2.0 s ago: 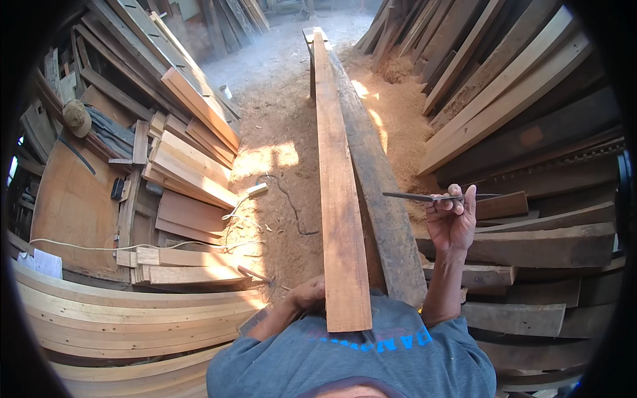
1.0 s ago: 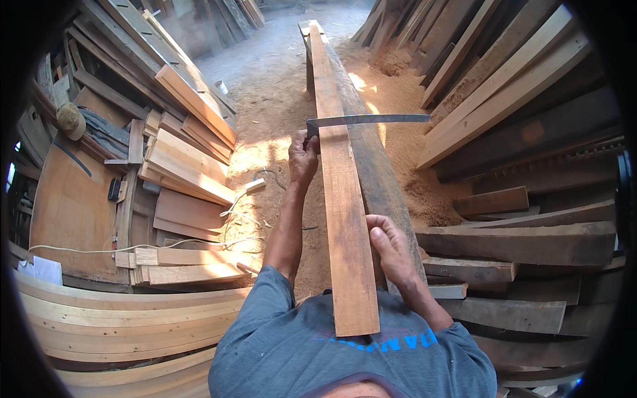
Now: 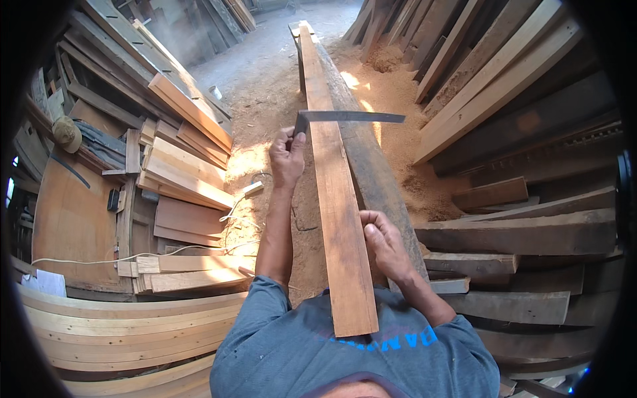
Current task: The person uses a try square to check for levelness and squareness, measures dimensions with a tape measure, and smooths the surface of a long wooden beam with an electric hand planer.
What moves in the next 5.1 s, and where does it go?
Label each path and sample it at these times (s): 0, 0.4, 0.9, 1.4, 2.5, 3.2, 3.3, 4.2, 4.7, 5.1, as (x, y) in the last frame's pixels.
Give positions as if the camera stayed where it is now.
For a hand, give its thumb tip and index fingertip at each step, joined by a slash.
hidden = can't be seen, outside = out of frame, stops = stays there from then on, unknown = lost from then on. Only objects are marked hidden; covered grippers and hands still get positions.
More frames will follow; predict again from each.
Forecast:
long wooden beam: (331, 164) (331, 145) (331, 145) (337, 177) (333, 188) (364, 179) (365, 174) (366, 181) (372, 179) (371, 177)
metal try square: (341, 116) (398, 160) (351, 178) (369, 200) (435, 216) (420, 256) (420, 263) (420, 263) (448, 284) (490, 303)
left hand: (303, 134)/(302, 133) (363, 189)/(369, 170) (286, 188)/(283, 179) (322, 222)/(322, 213) (320, 267)/(342, 269) (359, 255)/(380, 258) (365, 254)/(384, 257) (385, 268)/(379, 265) stops
right hand: (367, 227)/(359, 220) (418, 166)/(378, 156) (374, 208)/(366, 202) (367, 243)/(365, 242) (411, 249)/(414, 248) (409, 278)/(412, 269) (401, 281)/(409, 265) (412, 303)/(416, 294) (427, 323)/(430, 316) (448, 333)/(455, 327)

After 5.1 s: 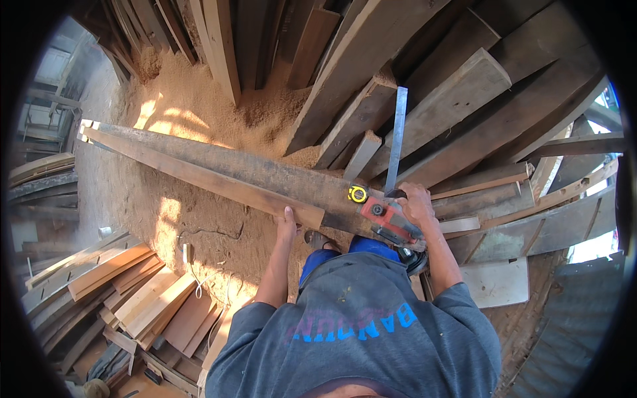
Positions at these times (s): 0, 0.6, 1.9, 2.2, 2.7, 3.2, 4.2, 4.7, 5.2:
long wooden beam: (199, 176) (199, 174) (201, 176) (194, 182) (199, 176) (198, 176) (201, 177) (194, 180) (187, 179)
metal try square: (395, 149) (395, 89) (402, 82) (379, 88) (391, 87) (393, 87) hidden hidden hidden
left hand: (289, 207)/(288, 208) (287, 208)/(287, 209) (287, 210)/(293, 213) (282, 215)/(289, 219) (286, 210)/(293, 213) (285, 211)/(290, 213) (286, 212)/(296, 212) (292, 210)/(298, 208) (279, 221)/(298, 212)
right hand: (398, 201)/(400, 189) (403, 113)/(402, 104) (407, 70)/(406, 73) (387, 71)/(388, 78) (399, 85)/(397, 91) (400, 86)/(400, 91) (379, 136)/(379, 137) (320, 234)/(313, 204) (311, 234)/(310, 207)

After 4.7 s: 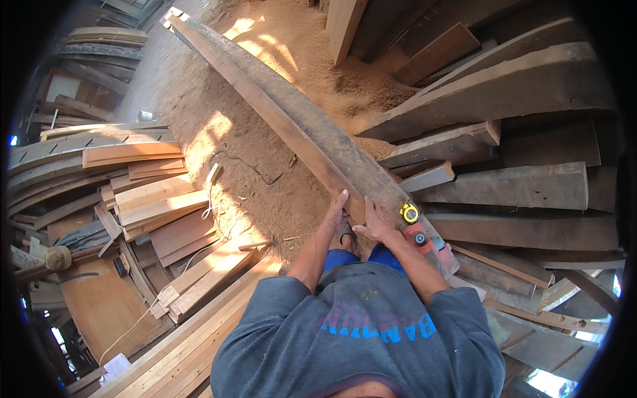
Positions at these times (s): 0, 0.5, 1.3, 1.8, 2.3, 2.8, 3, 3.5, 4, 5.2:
long wooden beam: (267, 112) (241, 120) (119, 114) (134, 109) (150, 74) (156, 66) (154, 69) (131, 113) (165, 130) (282, 120)
left hand: (344, 192)/(348, 192) (327, 195)/(348, 196) (118, 250)/(133, 182) (146, 230)/(177, 183) (138, 245)/(155, 183) (129, 238)/(148, 184) (132, 241)/(148, 190) (130, 247)/(137, 197) (173, 233)/(194, 193) (359, 198)/(349, 191)
right hand: (358, 228)/(367, 199) (351, 225)/(364, 200) (149, 333)/(74, 263) (159, 333)/(85, 259) (174, 330)/(128, 229) (162, 330)/(115, 211) (161, 338)/(117, 217) (155, 331)/(81, 257) (212, 323)/(160, 263) (417, 252)/(430, 233)

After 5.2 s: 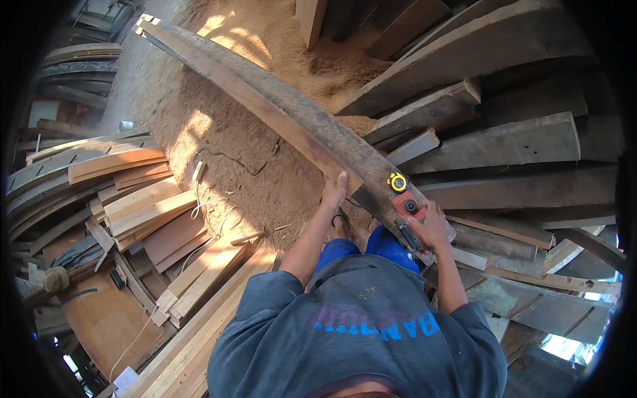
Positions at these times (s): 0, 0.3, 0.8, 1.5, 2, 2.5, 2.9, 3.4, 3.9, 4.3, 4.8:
long wooden beam: (254, 99) (247, 105) (221, 84) (221, 84) (221, 84) (221, 84) (221, 84) (221, 84) (221, 84) (191, 67) (212, 83)
red electric hand planer: (418, 221) (418, 222) (379, 195) (321, 154) (270, 111) (357, 176) (284, 115) (285, 117) (341, 159) (248, 94) (236, 77)
left hand: (343, 173)/(332, 169) (354, 188)/(343, 180) (389, 266)/(400, 254) (390, 245)/(388, 235) (325, 233)/(322, 233) (341, 250)/(337, 245) (326, 239)/(323, 237) (325, 239)/(321, 238) (321, 226)/(307, 220) (311, 167)/(319, 167) (311, 149)/(305, 152)
right hand: (409, 221)/(421, 201) (422, 240)/(427, 231) (394, 201)/(393, 199) (318, 158)/(324, 157) (263, 101)/(266, 109) (358, 189)/(362, 184) (274, 108)/(281, 109) (279, 113)/(288, 117) (341, 177)/(349, 173) (236, 85)/(248, 80) (217, 67)/(234, 77)

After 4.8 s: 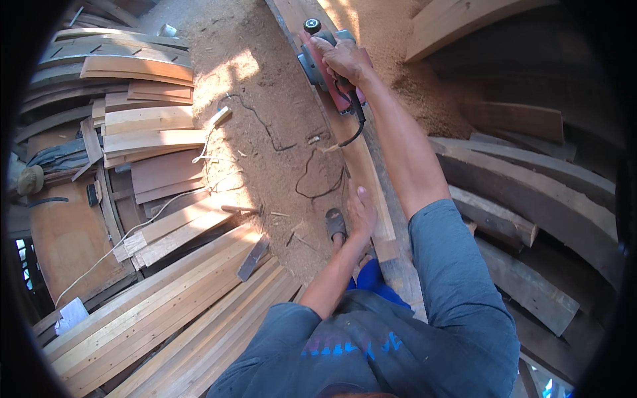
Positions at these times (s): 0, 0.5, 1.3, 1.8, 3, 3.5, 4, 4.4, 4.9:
long wooden beam: (333, 104) (361, 140) (361, 140) (361, 140) (361, 140) (361, 140) (282, 5) (286, 1) (308, 25)
red electric hand planer: (330, 66) (401, 260) (359, 147) (393, 267) (393, 248) (342, 77) (296, 3) (324, 48) (376, 181)
left hand: (363, 188)/(352, 180) (317, 229)/(330, 229) (304, 254)/(304, 247) (331, 275)/(331, 267) (310, 238)/(300, 232) (319, 158)/(334, 156) (353, 150)/(338, 147) (357, 150)/(346, 146) (376, 246)/(378, 225)
right hand: (315, 40)/(327, 63) (396, 282)/(411, 249) (355, 132)/(355, 131) (387, 295)/(399, 268) (388, 263)/(389, 250) (321, 66)/(331, 74) outside (314, 34)/(321, 48) (370, 197)/(377, 186)

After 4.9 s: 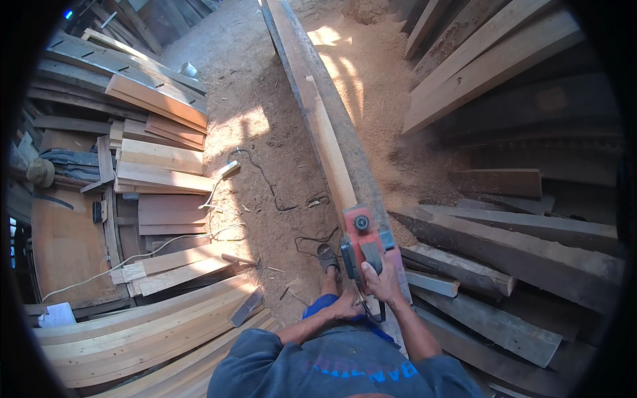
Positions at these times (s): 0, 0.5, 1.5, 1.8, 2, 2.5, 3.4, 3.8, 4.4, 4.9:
long wooden beam: (320, 109) (303, 88) (313, 101) (313, 101) (313, 101) (316, 117) (327, 140) (327, 140) (302, 84) (303, 75)
red electric hand planer: (367, 249) (311, 91) (366, 248) (349, 208) (328, 142) (311, 87) (379, 285) (334, 156) (296, 51) (325, 115)
left hand: (365, 303)/(368, 285) (344, 213)/(334, 208) (313, 240)/(329, 240) (307, 249)/(322, 249) (319, 228)/(329, 225) (345, 215)/(336, 209) (315, 281)/(332, 286) (305, 203)/(326, 201) (338, 187)/(326, 187) (327, 189)/(327, 185)
right hand: (361, 263)/(367, 253) (304, 71)/(310, 89) (359, 267)/(366, 258) (343, 220)/(349, 218) (319, 133)/(325, 140) (299, 68)/(307, 83) (373, 308)/(376, 300) (330, 146)/(335, 156) (287, 35)/(295, 47) (318, 107)/(323, 110)

